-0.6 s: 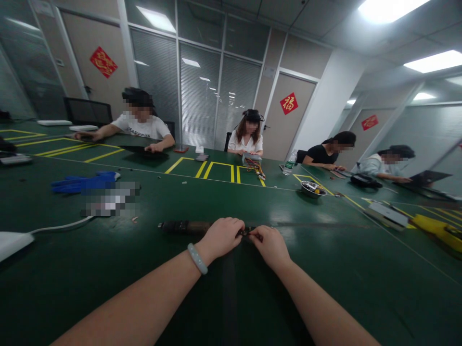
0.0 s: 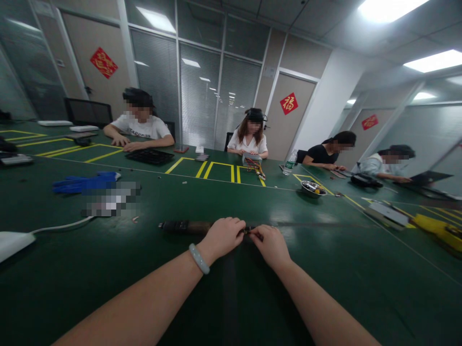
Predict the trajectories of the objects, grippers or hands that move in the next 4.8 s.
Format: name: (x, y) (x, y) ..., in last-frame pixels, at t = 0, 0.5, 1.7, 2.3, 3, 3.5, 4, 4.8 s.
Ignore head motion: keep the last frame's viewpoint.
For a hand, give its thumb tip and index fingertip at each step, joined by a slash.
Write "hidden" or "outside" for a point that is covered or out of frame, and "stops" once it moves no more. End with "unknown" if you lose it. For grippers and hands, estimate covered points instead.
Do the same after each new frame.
black and brown corded electric screwdriver: (203, 228) (204, 228) (203, 229) (202, 229) (200, 228) (311, 237) (351, 246) (351, 246)
left hand: (244, 234)/(242, 233) (244, 233)/(242, 235) (245, 230)/(244, 232) (245, 229)/(244, 232) (247, 233)/(248, 232) (248, 237)/(253, 229) (249, 248)/(252, 229) (242, 257)/(255, 240)
right hand: (253, 235)/(251, 236) (251, 234)/(250, 236) (254, 237)/(254, 237) (251, 233)/(247, 233) (253, 234)/(250, 235) (350, 256)/(350, 260) unknown

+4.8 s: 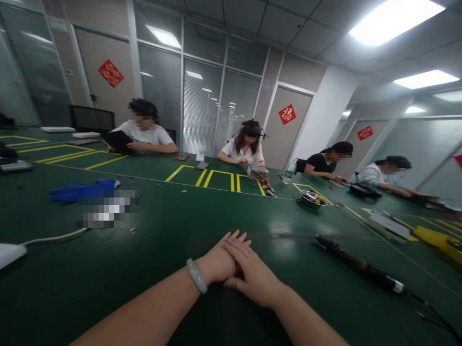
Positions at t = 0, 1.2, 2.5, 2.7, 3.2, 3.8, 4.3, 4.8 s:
black and brown corded electric screwdriver: (354, 260) (354, 260) (227, 244) (225, 242) (209, 243) stops
right hand: (226, 289)/(225, 244) (370, 254)/(386, 255) (256, 251)/(259, 232) (278, 267)/(285, 255) (275, 249)/(277, 248) (278, 252)/(276, 255) (269, 253)/(265, 254) (268, 253)/(265, 254)

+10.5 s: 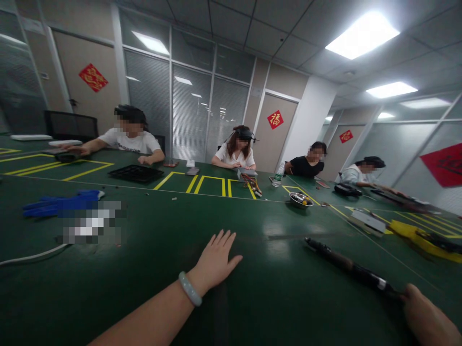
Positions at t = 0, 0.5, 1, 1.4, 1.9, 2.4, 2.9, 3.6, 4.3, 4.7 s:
black and brown corded electric screwdriver: hidden (346, 262) (346, 262) (346, 262) (318, 253) (298, 247) (204, 247) (204, 246) (197, 247) (197, 247)

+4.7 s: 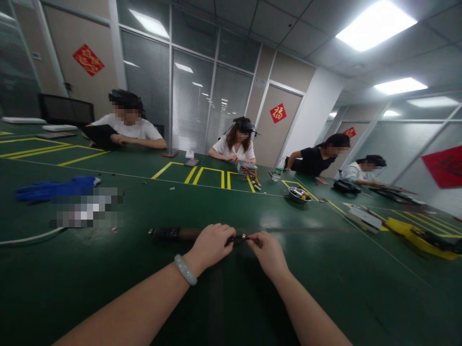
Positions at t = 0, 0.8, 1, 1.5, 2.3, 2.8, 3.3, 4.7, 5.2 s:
black and brown corded electric screwdriver: (193, 235) (194, 235) (193, 235) (194, 235) (193, 236) (192, 235) (193, 236) (323, 242) (323, 242)
left hand: (232, 243)/(234, 240) (234, 243)/(236, 242) (235, 243)/(236, 241) (236, 242)/(236, 240) (235, 242)/(237, 241) (236, 241)/(235, 242) (233, 243)/(236, 240) (235, 251)/(232, 230) (224, 254)/(235, 236)
right hand: (251, 241)/(248, 240) (247, 245)/(244, 244) (246, 245)/(243, 245) (244, 245)/(242, 245) (243, 243)/(241, 243) (243, 241)/(240, 242) (243, 239)/(241, 241) (331, 250)/(336, 238) (204, 257)/(195, 246)

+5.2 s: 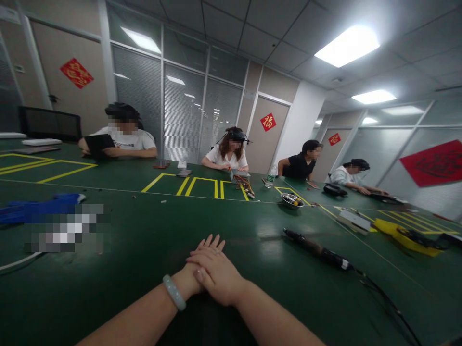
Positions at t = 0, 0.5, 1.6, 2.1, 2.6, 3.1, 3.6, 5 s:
black and brown corded electric screwdriver: (313, 247) (313, 247) (294, 246) (200, 252) (191, 244) (189, 244) (187, 247) (194, 246)
left hand: (218, 269)/(229, 248) (225, 275)/(230, 248) (238, 265)/(234, 233) (228, 262)/(236, 235) (223, 255)/(227, 237) (227, 256)/(232, 244) (226, 256)/(233, 248) (231, 256)/(232, 252)
right hand: (197, 273)/(187, 262) (208, 295)/(201, 255) (304, 238)/(303, 242) (229, 260)/(229, 239) (253, 252)/(252, 253) (251, 261)/(253, 258) (248, 261)/(243, 256) (242, 256)/(239, 257)

